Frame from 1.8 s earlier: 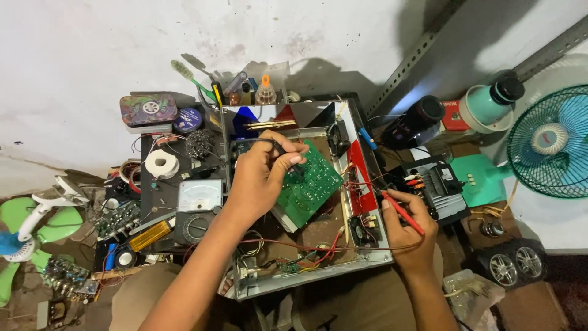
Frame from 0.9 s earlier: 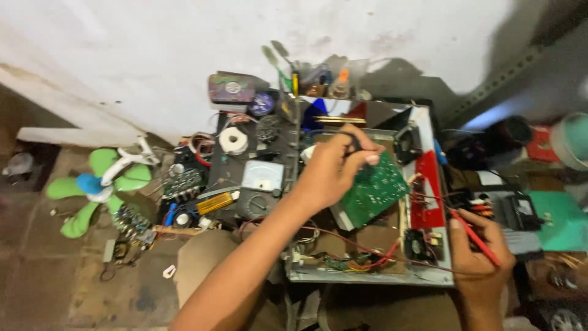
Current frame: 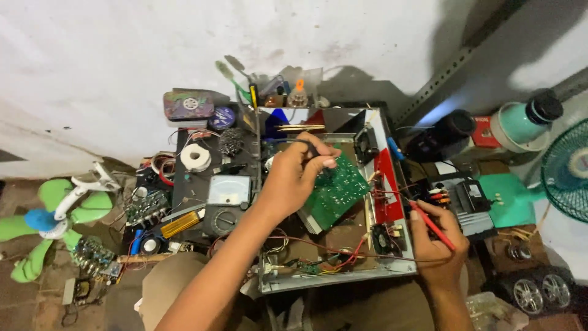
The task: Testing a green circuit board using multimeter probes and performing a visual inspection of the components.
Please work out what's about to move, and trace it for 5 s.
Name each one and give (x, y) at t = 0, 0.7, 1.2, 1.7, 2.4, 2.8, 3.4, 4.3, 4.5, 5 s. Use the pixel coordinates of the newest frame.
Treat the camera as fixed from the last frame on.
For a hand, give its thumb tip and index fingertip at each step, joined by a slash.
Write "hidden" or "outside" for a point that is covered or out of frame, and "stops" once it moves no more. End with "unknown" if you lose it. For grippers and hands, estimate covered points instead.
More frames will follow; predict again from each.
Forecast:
right hand: (415, 216)/(422, 206) (414, 218)/(420, 206) (418, 219)/(423, 207) (420, 218)/(426, 208) (417, 218)/(424, 208) (417, 218)/(423, 209) (430, 213)/(436, 212) (422, 216)/(432, 213) stops

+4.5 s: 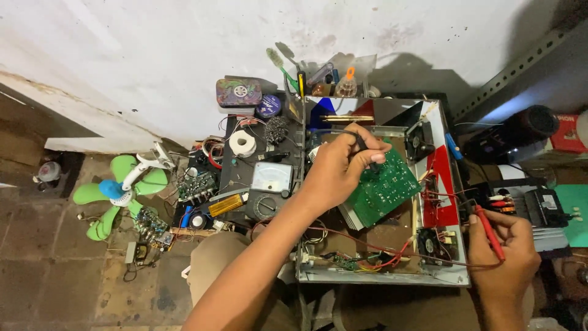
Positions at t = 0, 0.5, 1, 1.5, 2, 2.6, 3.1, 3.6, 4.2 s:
right hand: (478, 220)/(491, 218) (480, 220)/(494, 216) (481, 220)/(494, 216) (480, 221)/(494, 217) (482, 221)/(497, 217) (470, 220)/(481, 218) stops

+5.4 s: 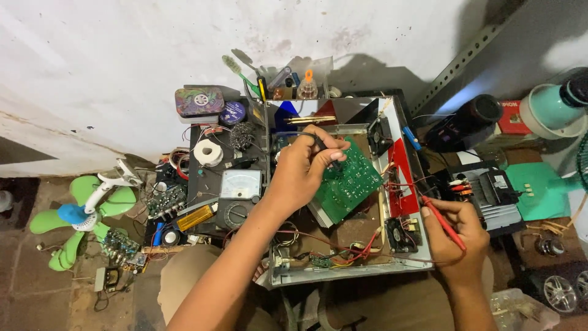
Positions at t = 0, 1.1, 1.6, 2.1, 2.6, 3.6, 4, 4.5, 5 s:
red multimeter probe: (444, 222) (470, 224) (358, 189) (272, 134) (239, 132) (253, 143) (262, 143) (274, 146) (297, 128)
black multimeter probe: (323, 149) (306, 139) (303, 164) (257, 149) (228, 151) (238, 157) (249, 158) (265, 151) (285, 139)
green circuit board with heatsink: (344, 184) (344, 184) (344, 184) (344, 184) (327, 182) (326, 187) (330, 179) (332, 159) (339, 137)
left hand: (337, 153)/(333, 152) (314, 137)/(319, 130) (318, 164)/(334, 179) (273, 152)/(286, 168) (240, 145)/(258, 162) (253, 148)/(265, 168) (263, 152)/(273, 158) (282, 152)/(284, 155) (305, 135)/(312, 137)
right hand: (426, 213)/(434, 204) (458, 210)/(461, 203) (392, 166)/(383, 153) (338, 140)/(337, 92) (380, 183)/(330, 146) (374, 186)/(328, 154) (369, 188)/(332, 143) (368, 192)/(330, 127) (375, 183)/(342, 115)

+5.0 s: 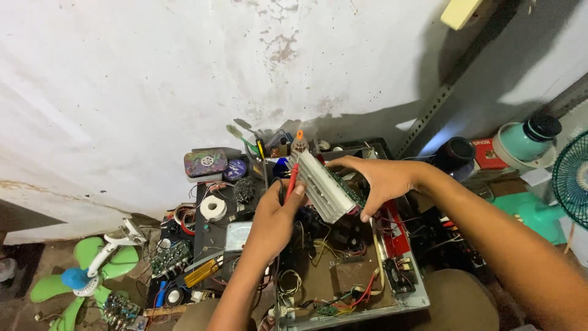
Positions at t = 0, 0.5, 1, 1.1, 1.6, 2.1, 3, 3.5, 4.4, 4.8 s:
red multimeter probe: (292, 182) (301, 151) (306, 152) (312, 161) (320, 159) (326, 161) (326, 168) (320, 177) (297, 184) (295, 203)
black multimeter probe: (282, 192) (291, 165) (297, 165) (303, 168) (310, 170) (316, 171) (315, 179) (311, 189) (279, 196) (277, 210)
green circuit board with heatsink: (328, 188) (339, 158) (343, 154) (343, 153) (347, 155) (348, 155) (347, 164) (347, 165) (327, 190) (326, 202)
left hand: (299, 188)/(305, 189) (309, 159)/(315, 156) (311, 159)/(316, 160) (316, 168)/(322, 168) (322, 166)/(334, 171) (329, 165)/(341, 170) (328, 174)/(340, 181) (323, 185)/(337, 190) (298, 190)/(298, 193) (298, 211)/(292, 210)
right hand: (363, 225)/(329, 168) (364, 189)/(344, 163) (375, 165)/(345, 156) (377, 163)/(348, 155) (374, 157)/(350, 155) (379, 148)/(365, 153) (383, 163)/(370, 156) (364, 178)/(360, 172) (348, 207)/(340, 182) (345, 221)/(331, 190)

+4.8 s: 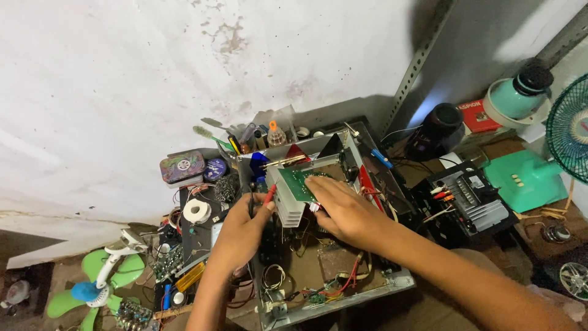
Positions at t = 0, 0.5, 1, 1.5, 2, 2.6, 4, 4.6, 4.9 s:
red multimeter probe: (269, 196) (261, 188) (278, 189) (287, 199) (306, 214) (343, 245) (414, 233) stops
black multimeter probe: (252, 206) (241, 203) (254, 202) (261, 202) (283, 214) (281, 217) (277, 209) (270, 198) (272, 196)
green circuit board with heatsink: (300, 192) (302, 197) (307, 205) (305, 207) stops
left hand: (271, 205)/(269, 203) (261, 199)/(262, 199) (276, 200)/(282, 205) (274, 211)/(282, 211) (295, 224)/(303, 222) (281, 228)/(288, 213) (281, 217)/(280, 201) (276, 200)/(273, 195) (279, 199)/(277, 192)
right hand: (321, 210)/(304, 179) (320, 215)/(308, 191) (323, 224)/(319, 209) (325, 220)/(320, 203) (325, 224)/(322, 210) (343, 226)/(341, 223) (403, 219)/(405, 215) (404, 223)/(407, 214) (407, 222)/(410, 214)

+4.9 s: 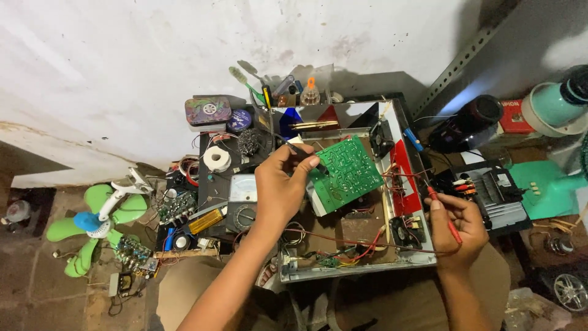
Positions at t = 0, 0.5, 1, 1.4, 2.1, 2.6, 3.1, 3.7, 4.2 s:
red multimeter probe: (446, 216) (463, 218) (453, 221) (451, 219) (458, 219) stops
left hand: (313, 161)/(312, 154) (327, 160)/(324, 154) (325, 161)/(317, 154) (327, 161)/(320, 157) stops
right hand: (438, 205)/(442, 197) (458, 206)/(460, 201) (446, 205)/(447, 201) (441, 203)/(440, 201) (452, 205)/(453, 202) stops

